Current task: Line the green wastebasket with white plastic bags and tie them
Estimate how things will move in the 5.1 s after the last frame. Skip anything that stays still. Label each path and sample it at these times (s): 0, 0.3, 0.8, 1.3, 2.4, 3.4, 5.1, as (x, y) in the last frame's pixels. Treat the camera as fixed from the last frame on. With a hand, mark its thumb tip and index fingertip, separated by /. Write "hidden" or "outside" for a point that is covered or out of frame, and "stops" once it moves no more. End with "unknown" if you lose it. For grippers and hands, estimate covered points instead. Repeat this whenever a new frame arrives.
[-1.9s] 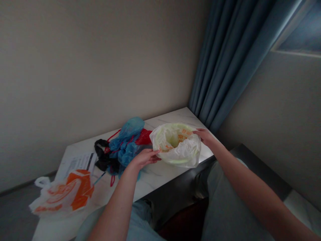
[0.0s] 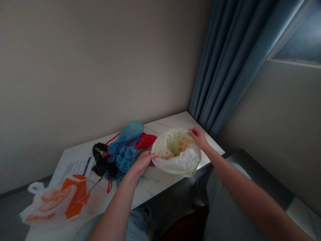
green plastic wastebasket: (177, 153) (179, 155) (176, 157) (172, 157) (161, 159) stops
white plastic bag with orange print: (177, 151) (178, 154) (178, 155) (178, 155) (175, 154) (166, 145) (162, 150)
left hand: (159, 156)/(161, 154) (161, 162)/(163, 160) (153, 142)/(157, 149) (158, 145)/(156, 139) (155, 152)/(158, 140) (144, 146)/(138, 132) (151, 149)/(137, 136)
right hand: (188, 132)/(189, 133) (187, 132)/(188, 134) (184, 131)/(186, 135) (196, 133)/(196, 132) (192, 143)/(190, 143) (192, 136)/(192, 127) (178, 159)/(177, 136)

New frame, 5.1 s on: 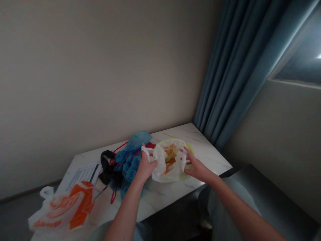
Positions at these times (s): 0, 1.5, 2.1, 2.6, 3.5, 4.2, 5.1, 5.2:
white plastic bag with orange print: (169, 161) (169, 159) (166, 165) (172, 171) (171, 174) stops
left hand: (158, 159)/(145, 145) (140, 158)/(130, 148) (133, 152)/(138, 149) (158, 158)/(159, 156) (175, 164)/(178, 162) (174, 164)/(178, 162) (174, 165)/(172, 163) (175, 166)/(173, 162)
right hand: (185, 171)/(184, 148) (206, 147)/(206, 149) (198, 152)/(201, 152) (195, 150)/(196, 155) (175, 162)/(172, 164) (174, 163)/(172, 170) (176, 157)/(175, 164) (175, 158)/(174, 161)

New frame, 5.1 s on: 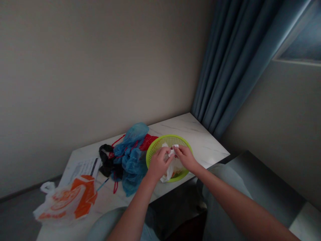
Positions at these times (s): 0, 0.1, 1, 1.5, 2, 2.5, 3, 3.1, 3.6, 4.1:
white plastic bag with orange print: (171, 166) (171, 166) (171, 165) (169, 167) (170, 166) (169, 159) (168, 156) (169, 156) (168, 156) (172, 155)
left hand: (172, 155)/(170, 154) (173, 156)/(171, 152) (169, 152)/(171, 153) (171, 157)/(170, 161) (169, 155)/(169, 154) (161, 148)/(161, 146) (149, 145)/(146, 145) (149, 145)/(146, 144) (156, 145)/(151, 141) (166, 149)/(165, 154)
right hand: (174, 147)/(174, 154) (173, 148)/(172, 151) (175, 154)/(170, 159) (175, 154)/(171, 158) (171, 157)/(171, 157) (180, 150)/(180, 153) (186, 150)/(187, 154) (187, 149)/(189, 154) (184, 148)/(187, 148) (178, 151)/(179, 152)

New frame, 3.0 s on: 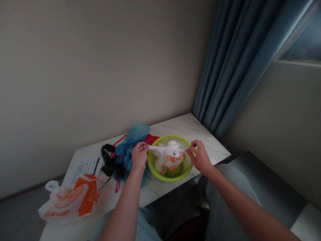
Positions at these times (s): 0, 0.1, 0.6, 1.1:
left hand: (150, 145)/(147, 145) (151, 145)/(147, 144) (158, 145)/(153, 141) (167, 150)/(166, 154)
right hand: (187, 151)/(188, 155) (189, 150)/(190, 154) (186, 148)/(188, 149) (179, 151)/(180, 152)

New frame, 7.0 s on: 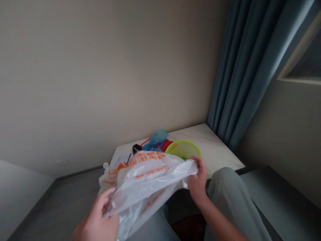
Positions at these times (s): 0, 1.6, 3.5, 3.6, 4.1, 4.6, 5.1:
white plastic bag with orange print: (149, 182) (182, 158) (182, 157) (181, 155) (183, 156) stops
left hand: (109, 209)/(113, 193) (172, 146)/(170, 147) unknown
right hand: (191, 170)/(191, 159) (193, 142)/(196, 147) (197, 141)/(195, 141) (200, 138)/(198, 135) (203, 157)/(193, 154) (205, 164)/(205, 164) (201, 170)/(202, 172)

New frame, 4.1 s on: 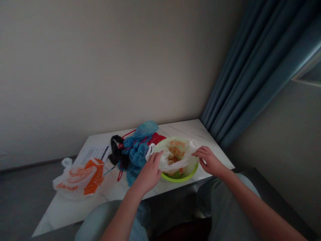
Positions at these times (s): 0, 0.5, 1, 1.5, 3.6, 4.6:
left hand: (157, 170)/(164, 153) (161, 174)/(162, 165) (160, 176)/(161, 176) (161, 176)/(162, 178) (158, 154)/(156, 152) (158, 164)/(158, 163)
right hand: (200, 161)/(190, 156) (201, 168)/(200, 167) (195, 174)/(196, 176) (197, 175)/(197, 177) (200, 149)/(201, 152) (195, 147)/(193, 148)

